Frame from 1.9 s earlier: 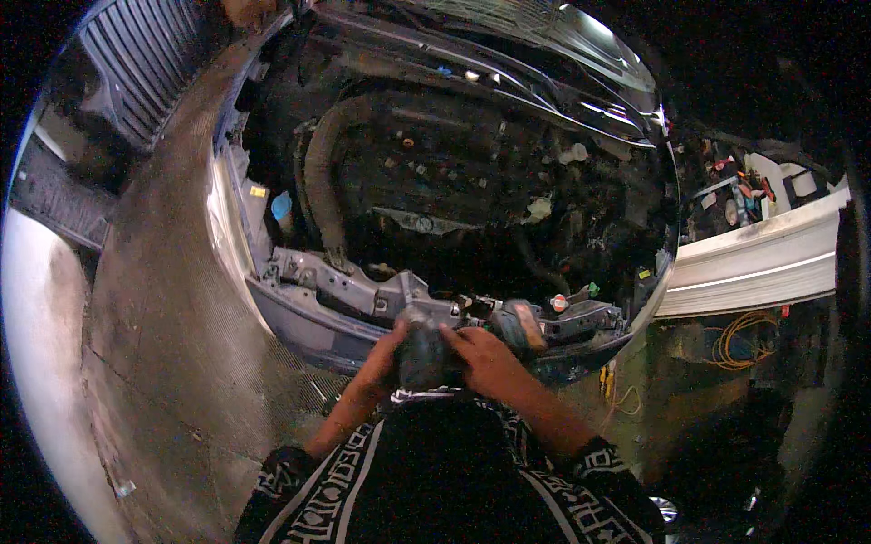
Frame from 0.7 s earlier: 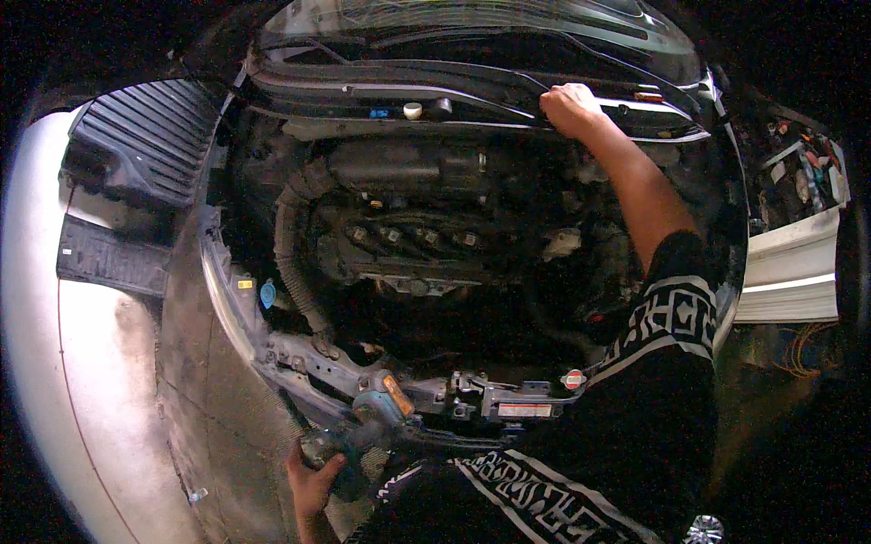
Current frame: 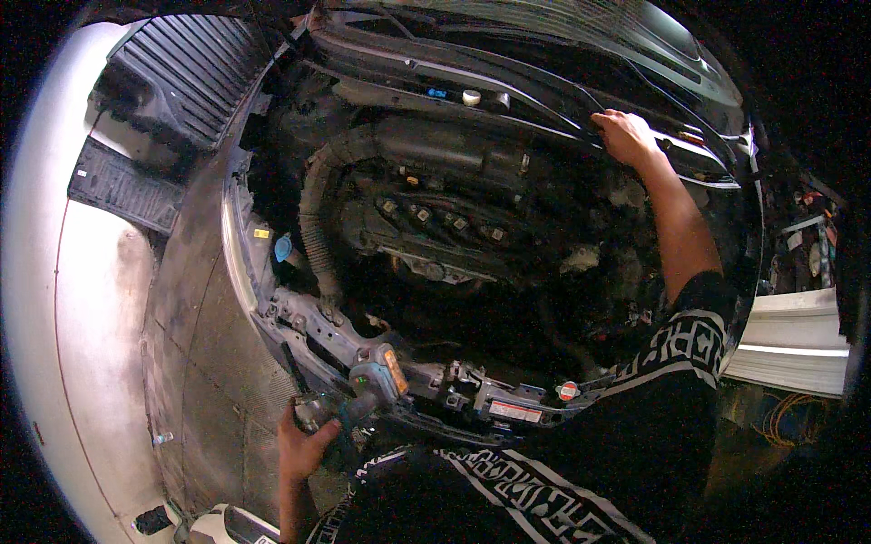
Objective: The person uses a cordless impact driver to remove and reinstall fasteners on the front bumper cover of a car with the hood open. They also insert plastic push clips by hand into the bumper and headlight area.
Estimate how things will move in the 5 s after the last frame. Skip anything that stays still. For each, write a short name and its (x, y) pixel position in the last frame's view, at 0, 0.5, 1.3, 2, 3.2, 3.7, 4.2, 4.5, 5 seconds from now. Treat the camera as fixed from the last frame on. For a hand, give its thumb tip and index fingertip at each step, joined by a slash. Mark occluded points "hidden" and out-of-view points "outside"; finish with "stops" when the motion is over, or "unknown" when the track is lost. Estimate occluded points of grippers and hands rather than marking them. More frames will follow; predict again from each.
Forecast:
teal cordless impact driver: (343, 411) (341, 398) (278, 401) (175, 344) (179, 336) (178, 336) (176, 344) (190, 360) (294, 349)
small metal bolt: hidden (634, 131) (335, 307) (308, 319) (298, 298) (298, 298) (290, 306) (280, 312) (280, 312)
left hand: (333, 421)/(310, 398) (341, 418)/(309, 390) (259, 401)/(264, 381) (166, 345)/(169, 336) (166, 335)/(170, 324) (155, 333)/(166, 319) (155, 343)/(166, 325) (173, 352)/(189, 341) (280, 359)/(288, 323)
right hand: (609, 132)/(596, 120) (616, 125)/(619, 118) (334, 311)/(334, 299) (305, 318)/(308, 311) (293, 302)/(308, 307) (295, 302)/(307, 306) (283, 304)/(303, 315) (211, 375)/(199, 344) (287, 361)/(294, 353)

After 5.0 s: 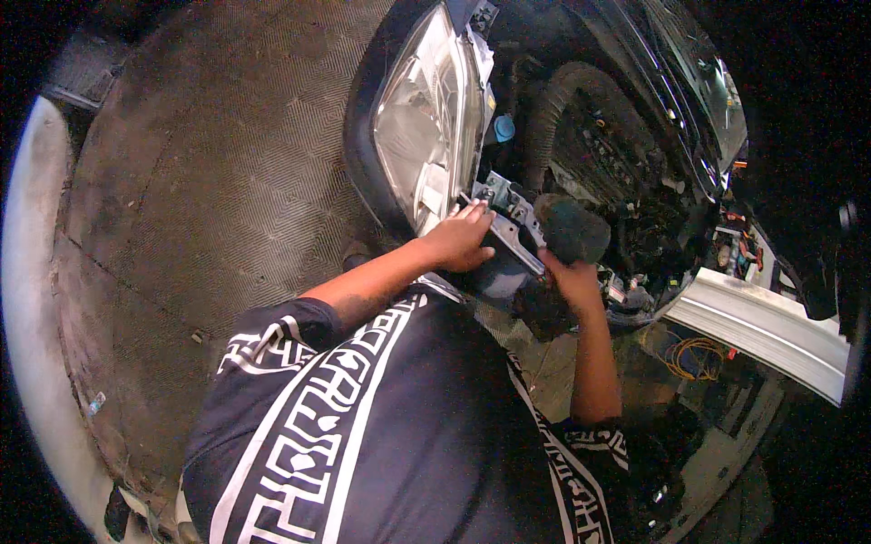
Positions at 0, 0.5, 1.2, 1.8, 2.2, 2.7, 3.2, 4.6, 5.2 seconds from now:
teal cordless impact driver: (566, 242) (545, 220) (548, 210) (546, 206) (546, 204) (578, 240) (502, 406) (535, 408) (636, 336)
left hand: (494, 253)/(489, 211) (470, 264)/(475, 218) (467, 265)/(476, 220) (469, 263)/(475, 219) (469, 263)/(475, 218) (461, 261)/(471, 219) (510, 275)/(521, 253) (541, 314)/(538, 291) (639, 339)/(660, 317)
right hand: (541, 255)/(549, 246) (527, 238)/(531, 222) (535, 235)/(531, 204) (531, 234)/(530, 205) (534, 232)/(531, 199) (558, 266)/(567, 233) (484, 408)/(497, 399) (525, 409)/(526, 408) (625, 336)/(626, 311)

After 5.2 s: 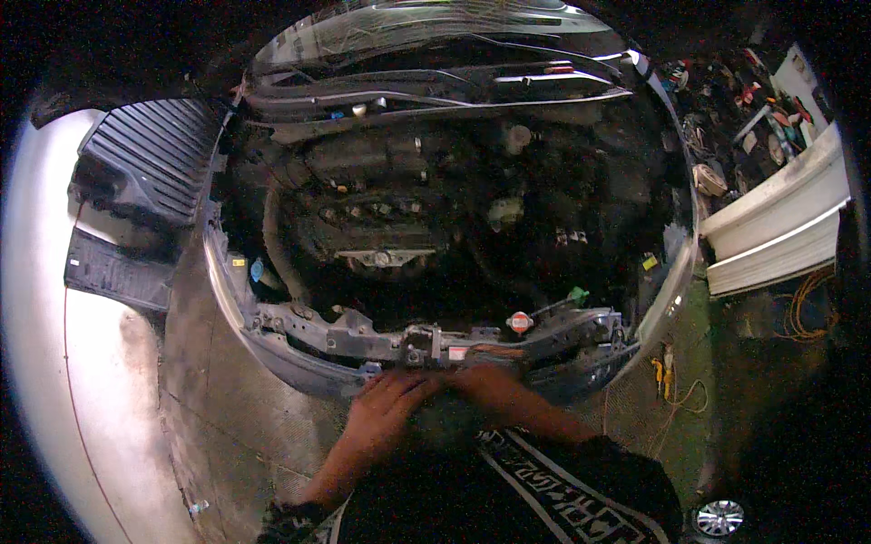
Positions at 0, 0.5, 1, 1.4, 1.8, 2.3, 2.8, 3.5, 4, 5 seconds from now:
teal cordless impact driver: (442, 415) (281, 447) hidden hidden hidden hidden hidden hidden hidden hidden
small dark fastener: hidden hidden hidden (451, 88) (450, 109) hidden hidden hidden hidden hidden
left hand: (422, 421)/(430, 377) (292, 460)/(273, 451) unknown
right hand: (459, 415)/(435, 380) (479, 112)/(472, 103) (453, 93)/(448, 93) (457, 87)/(448, 89) (458, 110)/(453, 111) (449, 92)/(447, 86) (486, 93)/(488, 87) (478, 101)/(467, 71) (477, 101)/(452, 77) (462, 103)/(467, 105)

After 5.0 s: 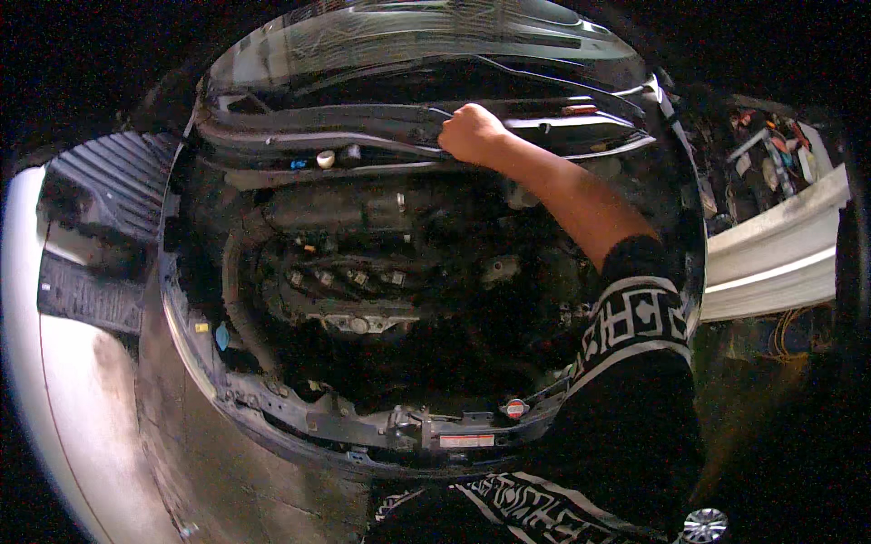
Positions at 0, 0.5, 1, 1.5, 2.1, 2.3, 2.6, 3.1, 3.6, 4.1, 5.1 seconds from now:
small dark fastener: hidden hidden hidden hidden hidden (453, 137) (464, 141) hidden hidden hidden (468, 383)
left hand: (355, 500)/(342, 495) (348, 492)/(335, 487) (369, 517)/(355, 513) (365, 512)/(351, 509) (368, 515)/(353, 513) (366, 513)/(351, 510) (361, 506)/(346, 503) (360, 503)/(344, 500) (363, 508)/(348, 505) (366, 513)/(351, 511) (376, 531)/(360, 526)
right hand: (458, 146)/(462, 147) (456, 148)/(461, 147) (465, 139)/(470, 140) (463, 146)/(469, 147) (451, 138)/(443, 131) (463, 142)/(455, 131) (477, 140)/(466, 131) (503, 135)/(503, 132) (507, 143)/(510, 142) (481, 147)/(477, 148) (486, 376)/(474, 365)

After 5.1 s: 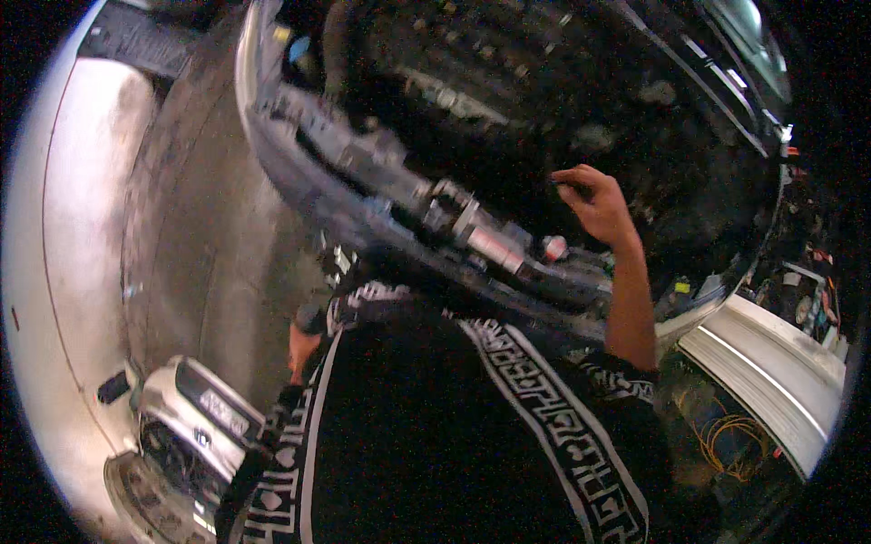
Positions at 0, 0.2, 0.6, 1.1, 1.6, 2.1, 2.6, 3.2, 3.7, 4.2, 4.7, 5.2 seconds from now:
teal cordless impact driver: (312, 320) (307, 309) (288, 299) (266, 266) (294, 287) (294, 289) (329, 312) (426, 287) (415, 225) (426, 226) (426, 228) (432, 232)
small dark fastener: (553, 181) (473, 236) (409, 221) (374, 211) (383, 211) stops
left hand: (320, 328)/(305, 317) (319, 324)/(293, 311) (297, 312)/(273, 296) (256, 278)/(250, 248) (286, 297)/(282, 262) (285, 292)/(286, 264) (298, 319)/(307, 279) (397, 295)/(403, 242) (381, 229)/(389, 170) (383, 224)/(387, 177) stops
right hand: (562, 193)/(556, 176) (480, 243)/(481, 228) (422, 223)/(424, 212) (397, 215)/(398, 207) (404, 214)/(408, 208) (399, 205)/(416, 209) (345, 318)/(350, 284) (423, 298)/(438, 261) (401, 256)/(410, 218) (413, 257)/(428, 224) (413, 258)/(426, 222) (418, 260)/(434, 230)

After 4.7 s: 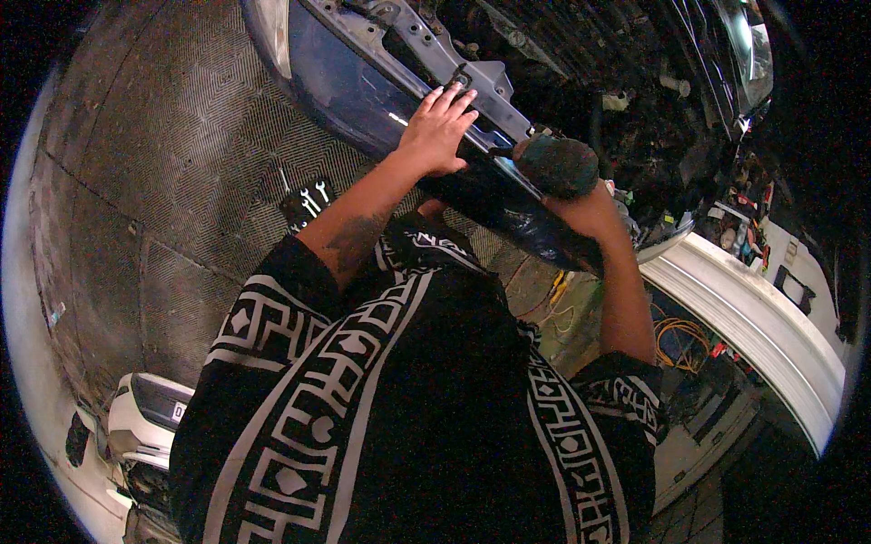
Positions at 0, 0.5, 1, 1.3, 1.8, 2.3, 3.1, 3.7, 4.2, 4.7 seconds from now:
teal cordless impact driver: (557, 170) (554, 173) (590, 180) (554, 275) (507, 300) (556, 271) (695, 162) (721, 147) stops
left hand: (461, 160)/(474, 113) (461, 159)/(473, 112) (465, 160)/(473, 115) (483, 173)/(489, 146) (477, 170)/(483, 143) (469, 165)/(477, 139) (372, 215)/(354, 200) (355, 295)/(344, 297) (353, 325)/(344, 329) (366, 319)/(356, 323)
right hand: (545, 198)/(550, 164) (543, 200)/(550, 171) (578, 204)/(583, 171) (536, 296)/(554, 269) (496, 313)/(512, 292) (555, 303)/(584, 264) (686, 178)/(701, 175) (707, 140)/(711, 160) (712, 139)/(718, 152) (707, 144)/(708, 147)

